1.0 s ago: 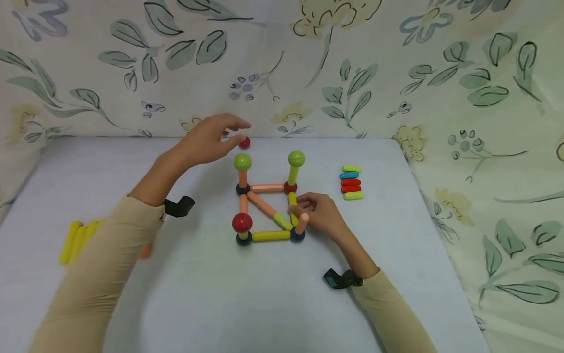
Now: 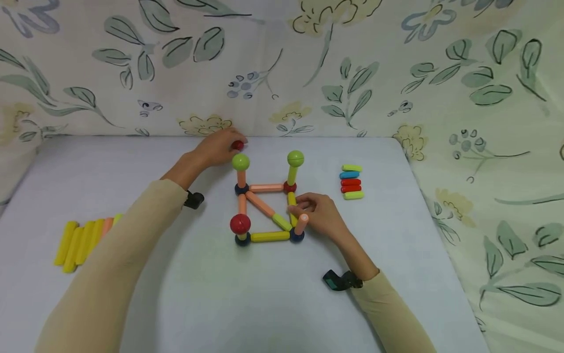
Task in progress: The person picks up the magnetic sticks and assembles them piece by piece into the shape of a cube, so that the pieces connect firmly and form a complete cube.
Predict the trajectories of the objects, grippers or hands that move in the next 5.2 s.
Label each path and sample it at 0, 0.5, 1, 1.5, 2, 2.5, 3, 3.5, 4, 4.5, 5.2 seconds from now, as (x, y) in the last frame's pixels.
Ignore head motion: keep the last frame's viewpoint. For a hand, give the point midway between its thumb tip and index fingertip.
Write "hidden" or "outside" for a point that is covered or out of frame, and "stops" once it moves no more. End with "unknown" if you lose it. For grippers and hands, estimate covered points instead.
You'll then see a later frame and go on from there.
red magnetic ball: (237, 146) (228, 144) (210, 136) (227, 152) (273, 185) (307, 212) stops
long orange magnetic stick: (126, 256) (126, 256) (126, 256) (126, 256) (126, 256) (126, 256) (126, 256) (126, 256) (126, 256) (126, 256) (144, 236)
left hand: (241, 146) (229, 144) (212, 138) (230, 155) (275, 190) (315, 215) (313, 219) (312, 215) (220, 188) (142, 217) (154, 227)

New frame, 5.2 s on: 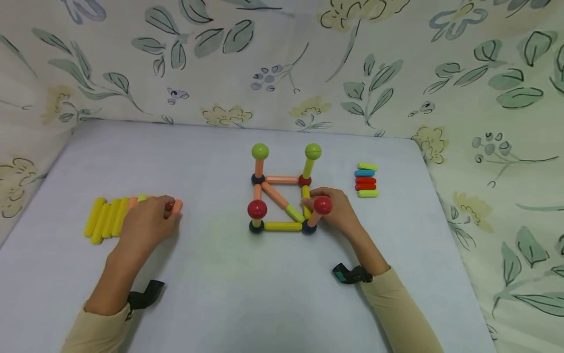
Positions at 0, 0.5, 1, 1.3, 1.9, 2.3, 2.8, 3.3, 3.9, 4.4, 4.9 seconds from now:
long orange magnetic stick: (175, 211) (208, 202) (249, 191) (253, 190) (258, 190) stops
left hand: (176, 210) (209, 193) (248, 183) (253, 185) (256, 194) (257, 193) (255, 193) (238, 193) (251, 200) stops
right hand: (306, 198) (305, 199) (305, 198) (306, 198) (306, 198) (306, 198) (306, 198) (306, 198) (308, 198) (359, 192) (365, 198)

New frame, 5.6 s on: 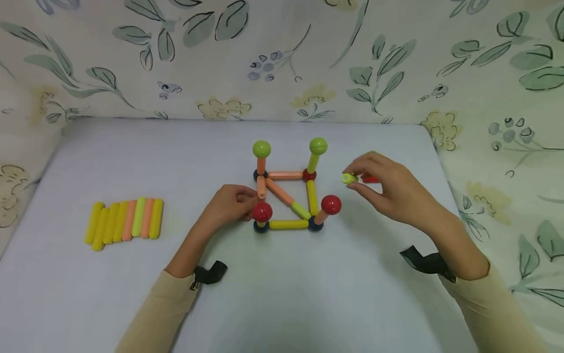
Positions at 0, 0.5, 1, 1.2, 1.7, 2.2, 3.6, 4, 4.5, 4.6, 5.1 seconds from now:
short lime magnetic stick: (351, 178) (270, 190) (260, 198) (261, 199) (267, 186) (263, 190) (262, 200) stops
right hand: (349, 185) (271, 197) (261, 202) (261, 203) (264, 193) (264, 198) (259, 205) (263, 200) (302, 167) (314, 164) (320, 186)

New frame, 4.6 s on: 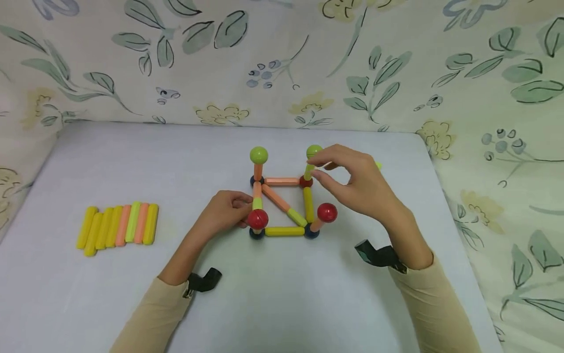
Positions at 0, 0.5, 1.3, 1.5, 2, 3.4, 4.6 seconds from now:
long yellow magnetic stick: (151, 224) (151, 224) (151, 224) (151, 224) (151, 224) (222, 253) (285, 229)
left hand: (253, 205) (253, 203) (246, 204) (237, 206) (165, 213) (222, 251) (286, 234)
right hand: (311, 171) (317, 192) (307, 203) stops

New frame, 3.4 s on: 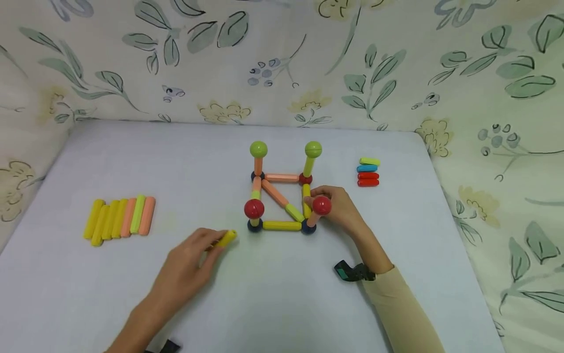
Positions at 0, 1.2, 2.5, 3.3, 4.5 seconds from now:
long yellow magnetic stick: (222, 242) (284, 221) (281, 220) stops
left hand: (223, 242) (285, 227) (282, 226) (237, 216) (251, 196)
right hand: (307, 199) (307, 198) (307, 198) (307, 198) (362, 180)

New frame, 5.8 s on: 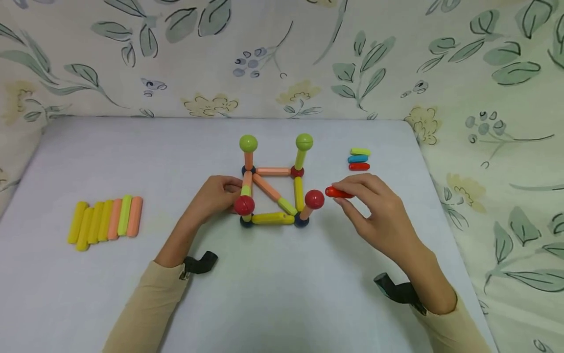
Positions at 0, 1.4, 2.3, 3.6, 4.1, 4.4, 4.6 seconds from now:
short red magnetic stick: (339, 192) hidden (285, 205) (295, 197) (289, 214) stops
right hand: (333, 198) (291, 218) (284, 210) (290, 205) (291, 217) stops

